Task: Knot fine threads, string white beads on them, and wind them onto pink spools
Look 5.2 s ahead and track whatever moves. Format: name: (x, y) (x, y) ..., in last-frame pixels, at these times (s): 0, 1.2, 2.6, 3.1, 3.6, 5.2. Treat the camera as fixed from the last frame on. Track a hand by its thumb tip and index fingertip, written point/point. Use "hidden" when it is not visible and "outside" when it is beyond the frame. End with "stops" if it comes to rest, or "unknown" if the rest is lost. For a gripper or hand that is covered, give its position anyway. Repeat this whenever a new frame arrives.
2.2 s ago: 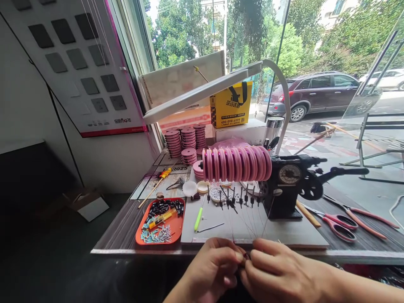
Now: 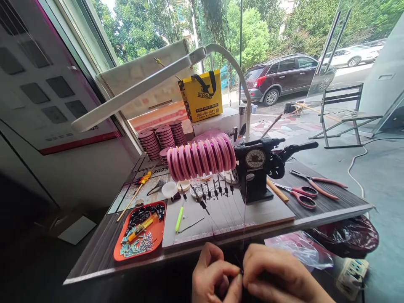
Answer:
small metal bead fitting: (242, 272) (242, 283) (240, 280) (237, 274) (237, 275) (232, 272)
left hand: (243, 275)/(245, 281) (244, 282)/(242, 285) (226, 300)/(238, 282) (238, 278)/(238, 283) (239, 276)/(237, 277) (240, 278)/(235, 274)
right hand: (250, 284)/(251, 297) (250, 283)/(235, 278) (237, 267)/(242, 280) (238, 267)/(241, 273) (242, 261)/(259, 275) (248, 278)/(254, 285)

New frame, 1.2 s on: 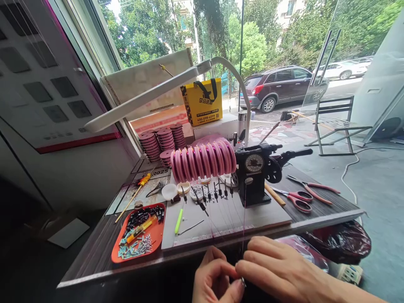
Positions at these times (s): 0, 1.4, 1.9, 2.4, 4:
small metal bead fitting: (243, 282) (240, 280) (238, 274) (237, 275) (233, 272)
left hand: (244, 281)/(242, 285) (227, 301)/(238, 283) (239, 277)/(238, 283) (240, 276)/(237, 278) (240, 277)/(235, 275)
right hand: (251, 280)/(236, 277) (237, 267)/(242, 280) (239, 266)/(241, 273) (243, 261)/(258, 275) (248, 277)/(253, 286)

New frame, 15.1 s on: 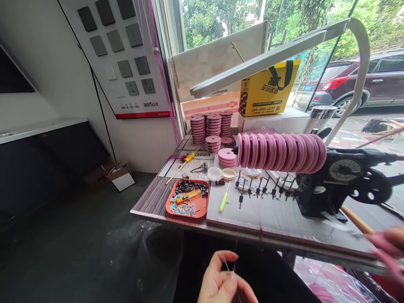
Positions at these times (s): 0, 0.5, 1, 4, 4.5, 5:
thin metal needle: hidden (231, 265) hidden (234, 215) stops

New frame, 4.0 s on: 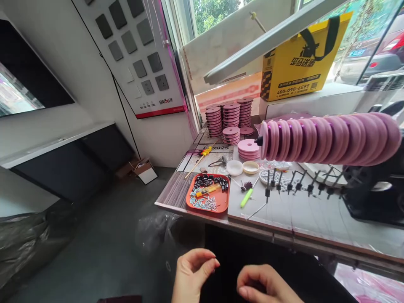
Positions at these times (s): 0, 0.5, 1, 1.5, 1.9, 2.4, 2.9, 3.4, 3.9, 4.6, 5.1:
left hand: (217, 260)/(213, 258) (240, 272)/(236, 269) (242, 275)/(241, 275) (243, 278)/(244, 281) (242, 279)/(244, 281) (238, 275)/(243, 285) (235, 276)/(242, 284) (238, 275)/(243, 287) (236, 277)/(241, 290) (248, 271)/(254, 269) (253, 272)/(255, 272)
right hand: (237, 287)/(244, 299) (243, 273)/(248, 287) (247, 271)/(249, 283) (252, 275)/(252, 286) (253, 275)/(252, 286) (250, 274)/(248, 286) (248, 277)/(244, 277) (249, 277)/(249, 282) (246, 274)/(251, 287) (252, 275)/(259, 283) (253, 261)/(263, 276)

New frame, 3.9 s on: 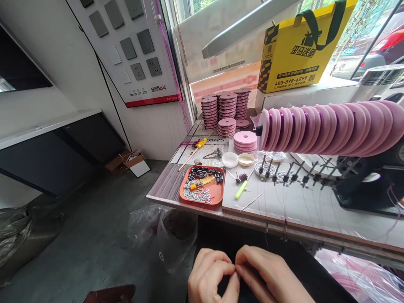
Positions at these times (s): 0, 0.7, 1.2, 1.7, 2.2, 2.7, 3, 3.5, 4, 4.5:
tiny dark bead piece: hidden hidden hidden hidden hidden (243, 257) (243, 260) (243, 257) (246, 253) (249, 249)
left hand: (229, 268)/(234, 281) (241, 263)/(248, 261) (247, 264)/(247, 263) (248, 271)/(246, 278) (248, 294)/(250, 282) (239, 257)/(235, 242) (243, 254)/(240, 258) (243, 257)/(241, 262) unknown
right hand: (239, 266)/(244, 278) (246, 267)/(252, 274) (246, 253)/(255, 266) (246, 264)/(257, 275) (252, 284)/(257, 293) (245, 259)/(254, 272) (243, 264)/(249, 277) (244, 262)/(244, 267) (271, 202)/(268, 209) (245, 191)/(239, 195)

